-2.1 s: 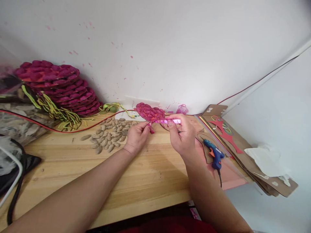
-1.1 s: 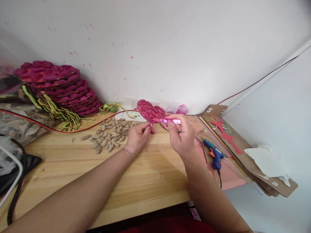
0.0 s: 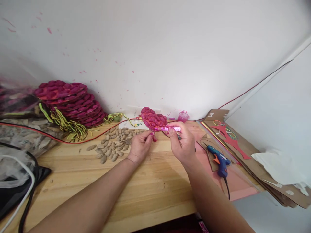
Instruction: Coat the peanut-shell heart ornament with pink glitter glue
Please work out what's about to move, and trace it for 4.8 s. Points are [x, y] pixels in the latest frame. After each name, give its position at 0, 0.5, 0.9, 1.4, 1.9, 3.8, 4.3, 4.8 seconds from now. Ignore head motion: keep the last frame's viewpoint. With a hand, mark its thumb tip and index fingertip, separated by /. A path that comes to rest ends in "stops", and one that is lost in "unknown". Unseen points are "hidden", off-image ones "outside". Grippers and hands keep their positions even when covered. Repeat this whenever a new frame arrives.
pink-handled paintbrush: [168, 129] [185, 122] [178, 122] [175, 125] [174, 126] [176, 125] [176, 126] [182, 127]
peanut-shell heart ornament with blue loop: [154, 119] [153, 121] [150, 121] [147, 120] [103, 122] hidden outside outside
left hand: [153, 134]/[155, 141] [152, 132]/[155, 140] [152, 130]/[153, 139] [149, 125]/[149, 135] [103, 137]/[100, 145] unknown
right hand: [170, 128]/[167, 127] [192, 119]/[189, 120] [188, 117]/[189, 124] [182, 121]/[181, 126] [180, 123]/[180, 126] [181, 124]/[181, 126] [182, 122]/[182, 126] [185, 120]/[186, 126]

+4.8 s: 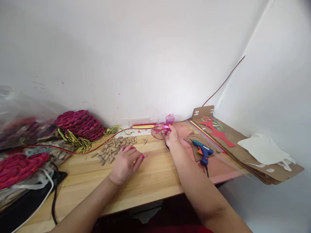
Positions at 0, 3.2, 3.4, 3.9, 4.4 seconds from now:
pink-handled paintbrush: [166, 127] [172, 117] stops
peanut-shell heart ornament with green loop: [73, 118] hidden [135, 144] [146, 161] [146, 162]
right hand: [167, 122]/[168, 126] [160, 135]/[160, 136] [163, 133]/[162, 134] [166, 138]/[165, 139] [219, 162]/[213, 164]

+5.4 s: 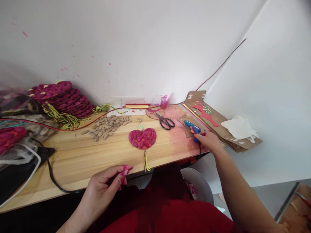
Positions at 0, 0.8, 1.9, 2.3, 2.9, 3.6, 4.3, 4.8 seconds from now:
peanut-shell heart ornament with green loop: [142, 138] [143, 139] [149, 136] stops
blue hot glue gun: [194, 129] [194, 119] [175, 109] [169, 112] [167, 113] stops
left hand: [126, 172]/[130, 169] [133, 149]/[131, 136] [141, 142]/[141, 128] [113, 114]/[117, 116] [114, 108]/[116, 110] [113, 107]/[117, 109] [116, 108]/[120, 108] [122, 109]/[127, 110]
right hand: [194, 136]/[197, 140] [186, 125]/[187, 127] [167, 115]/[169, 115] [163, 118]/[165, 119] [163, 120]/[165, 122] stops

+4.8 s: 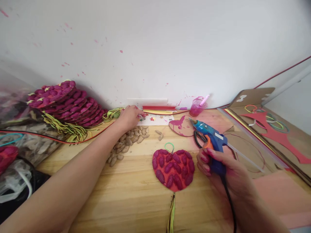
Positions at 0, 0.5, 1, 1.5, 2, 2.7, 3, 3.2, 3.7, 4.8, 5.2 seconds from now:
blue hot glue gun: [213, 139] [215, 139] [217, 138] [231, 141] [272, 158] [267, 163] [272, 166] [275, 168] [281, 176] [288, 186] [288, 186]
small red star sticker: [152, 119] [152, 120] [150, 119] [151, 119] [148, 114] [160, 134] [161, 145] [166, 153] [167, 158] [160, 145] [158, 147]
left hand: [138, 116]/[144, 116] [151, 120]/[151, 119] [149, 120]/[150, 117] [151, 120]/[149, 120] [151, 115]/[149, 113] [168, 139]/[161, 131] [167, 153]/[163, 139] [174, 164]/[168, 144] [174, 169]/[171, 147] [161, 148]/[157, 135] [161, 151]/[154, 138]
right hand: [207, 150]/[208, 153] [206, 150]/[207, 152] [208, 150]/[208, 152] [218, 148]/[215, 149] [253, 157]/[254, 160] [248, 162]/[257, 176] [256, 166]/[262, 175] [258, 169]/[268, 182] [258, 172]/[262, 172] [165, 144]/[164, 146] [159, 148]/[162, 147]

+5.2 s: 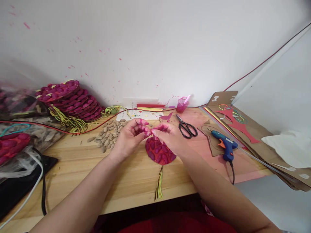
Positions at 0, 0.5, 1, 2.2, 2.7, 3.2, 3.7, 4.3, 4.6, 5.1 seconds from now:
left hand: [152, 132]/[147, 125] [154, 137]/[150, 127] [155, 134]/[154, 132] [152, 135]/[151, 136] [155, 136]/[153, 133] [152, 132]/[151, 135] [154, 134]/[152, 136] [153, 132]/[151, 133] [154, 136]/[152, 138] [155, 139]/[153, 140]
right hand: [151, 131]/[153, 131] [153, 135]/[154, 136] [155, 130]/[157, 134] [156, 135]/[156, 134] [156, 131]/[157, 133] [153, 132]/[154, 132] [154, 132]/[156, 133] [152, 131]/[155, 132] [152, 134]/[154, 135] [155, 132]/[155, 137]

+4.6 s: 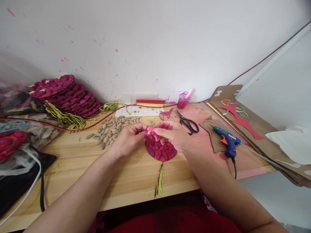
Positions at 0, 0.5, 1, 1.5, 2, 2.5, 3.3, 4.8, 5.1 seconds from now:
left hand: [153, 132]/[152, 134] [154, 136]/[152, 137] [156, 139]/[152, 141] [156, 134]/[156, 132] [154, 133]/[153, 129] [153, 132]/[151, 133] [155, 137]/[152, 138] [154, 132]/[152, 129] [152, 129]/[150, 130]

